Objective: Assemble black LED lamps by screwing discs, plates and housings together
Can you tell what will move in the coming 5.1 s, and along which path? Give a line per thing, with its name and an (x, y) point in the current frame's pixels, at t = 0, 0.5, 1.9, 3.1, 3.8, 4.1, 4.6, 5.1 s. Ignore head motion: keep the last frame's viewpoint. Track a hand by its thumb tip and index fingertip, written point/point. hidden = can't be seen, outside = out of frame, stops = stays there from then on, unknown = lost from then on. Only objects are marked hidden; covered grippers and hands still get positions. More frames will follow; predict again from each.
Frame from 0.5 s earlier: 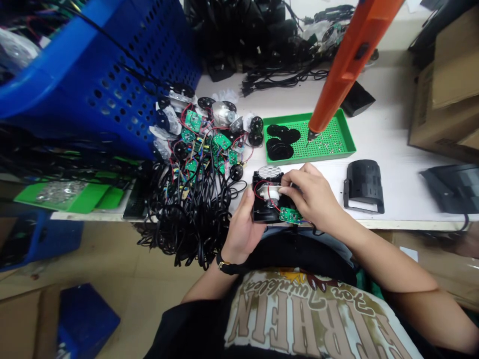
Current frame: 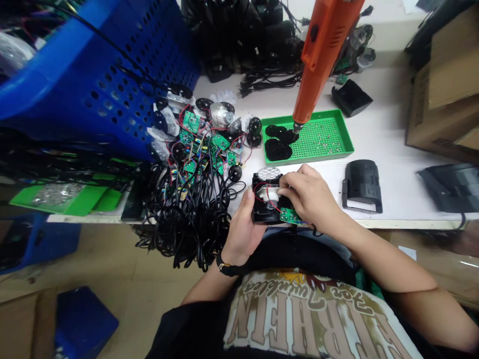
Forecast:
black lamp housing half with motor and wired circuit board: (269, 197) (268, 197) (265, 192) (261, 196) (266, 197) (265, 197) (254, 192) (258, 195)
left hand: (253, 186)/(265, 181) (252, 186)/(258, 176) (277, 204)/(255, 178) (268, 210)/(247, 174) (273, 212)/(252, 172) (274, 214)/(250, 174) (240, 182)/(242, 170) (239, 183)/(252, 173)
right hand: (279, 188)/(281, 194) (279, 195)/(282, 195) (273, 216)/(271, 211) (275, 209)/(266, 181) (277, 209)/(270, 180) (275, 210)/(272, 180) (279, 235)/(278, 174) (275, 221)/(269, 218)

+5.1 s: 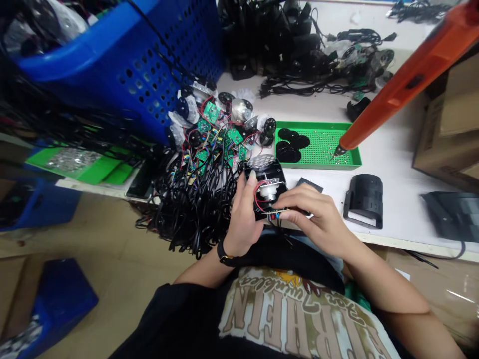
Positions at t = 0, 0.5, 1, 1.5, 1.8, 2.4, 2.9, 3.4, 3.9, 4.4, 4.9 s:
black lamp housing half with motor and wired circuit board: (266, 189) (267, 188) (265, 186) (266, 188) (266, 189) (273, 197) (269, 189) (268, 193) (268, 194) (266, 191) (262, 189)
left hand: (250, 175)/(262, 169) (249, 173)/(262, 166) (247, 171)/(260, 168) (245, 170)/(261, 167) (246, 170)/(262, 167) (250, 179)/(273, 171) (268, 182)/(261, 163) (272, 196)/(258, 165) (282, 205)/(247, 164) (286, 201)/(239, 159) unknown
right hand: (280, 216)/(274, 212) (281, 203)/(270, 201) (274, 198)/(271, 199) (276, 204)/(270, 207) (277, 206)/(270, 210) (289, 206)/(267, 195) (293, 216)/(287, 211) (295, 205)/(294, 208) (291, 209)/(292, 200) (300, 210)/(296, 206) (293, 208)/(290, 208)

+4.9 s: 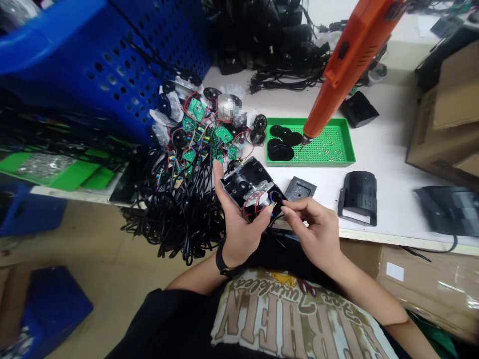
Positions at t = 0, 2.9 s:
black lamp housing half with motor and wired circuit board: (252, 190) (261, 182)
right hand: (285, 209)/(281, 210) (257, 220)/(248, 211)

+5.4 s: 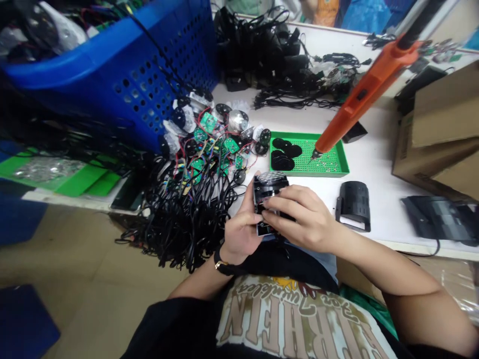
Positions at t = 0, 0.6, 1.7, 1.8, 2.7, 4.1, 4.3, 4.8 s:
black lamp housing half with motor and wired circuit board: (270, 201) (273, 198) (276, 204) (274, 203) (270, 208) (267, 215) (267, 209) (266, 213)
black lamp housing half with bracket: (354, 204) (353, 199) (311, 201) (347, 195) (292, 213) (280, 212) (282, 211) (284, 211)
left hand: (257, 218)/(260, 180) (260, 206)/(253, 167) (243, 204)/(253, 174) (238, 200)/(252, 174) (246, 207)/(257, 174) (250, 207)/(259, 174) (266, 207)/(263, 173) (245, 196)/(259, 175)
right hand: (267, 220)/(263, 217) (337, 206)/(368, 189) (298, 230)/(337, 176) (334, 218)/(376, 163) (288, 240)/(316, 188) (281, 246)/(303, 189) (277, 246)/(299, 184) (283, 239)/(304, 184)

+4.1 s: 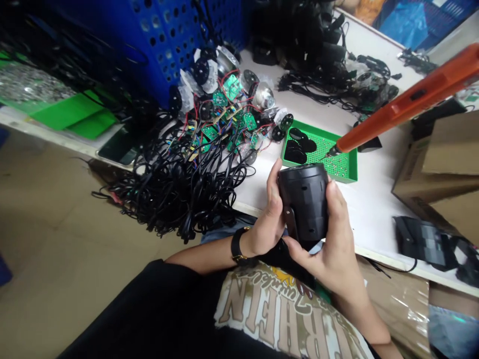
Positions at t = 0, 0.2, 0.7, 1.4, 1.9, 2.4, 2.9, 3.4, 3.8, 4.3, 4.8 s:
black lamp housing half with motor and wired circuit board: (284, 202) (285, 196) (284, 200) (283, 200) (284, 207) (285, 211) (267, 193) (269, 195) (280, 201) (290, 214) (285, 202)
black lamp housing half with bracket: (305, 202) (306, 202) (308, 201) (308, 206) (308, 212) (304, 213) (279, 183) (279, 187) (288, 194) (300, 207) (302, 197)
left hand: (273, 189)/(281, 159) (292, 193)/(285, 159) (269, 177)/(282, 160) (274, 195)/(279, 167) (282, 213)/(282, 181) (308, 233)/(283, 174) (271, 159)/(282, 165) (270, 159)/(284, 161) (282, 180)/(287, 164) (298, 196)/(287, 182) (290, 181)/(286, 165)
right hand: (287, 237)/(333, 184) (283, 235)/(327, 179) (292, 229)/(336, 180) (292, 236)/(341, 191) (295, 243)/(337, 196) (295, 245)/(332, 199) (326, 214)/(336, 169) (323, 206)/(314, 203) (320, 223)/(323, 194) (298, 235)/(313, 192) (301, 229)/(323, 186)

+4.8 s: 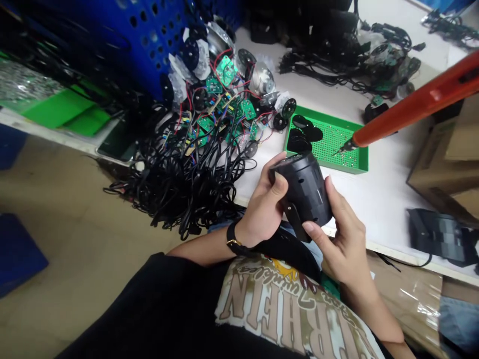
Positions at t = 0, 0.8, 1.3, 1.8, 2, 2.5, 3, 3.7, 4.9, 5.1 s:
black lamp housing half with motor and wired circuit board: (286, 197) (292, 221) (305, 208) (279, 180) (295, 188) (274, 183) (276, 183) (276, 188) (283, 197) (271, 187)
black lamp housing half with bracket: (304, 191) (304, 226) (313, 213) (290, 171) (306, 179) (287, 173) (287, 174) (286, 179) (292, 189) (283, 182)
left hand: (288, 176)/(286, 156) (311, 262)/(307, 194) (329, 234)/(308, 188) (274, 135)/(294, 144) unknown
right hand: (304, 225)/(327, 179) (320, 247)/(301, 213) (338, 179)/(305, 202) (302, 220)/(359, 169) (301, 210)/(342, 170) (310, 201)/(343, 179) (312, 200)/(313, 198) (311, 202)/(315, 194) (317, 205)/(316, 221) (309, 204)/(315, 197)

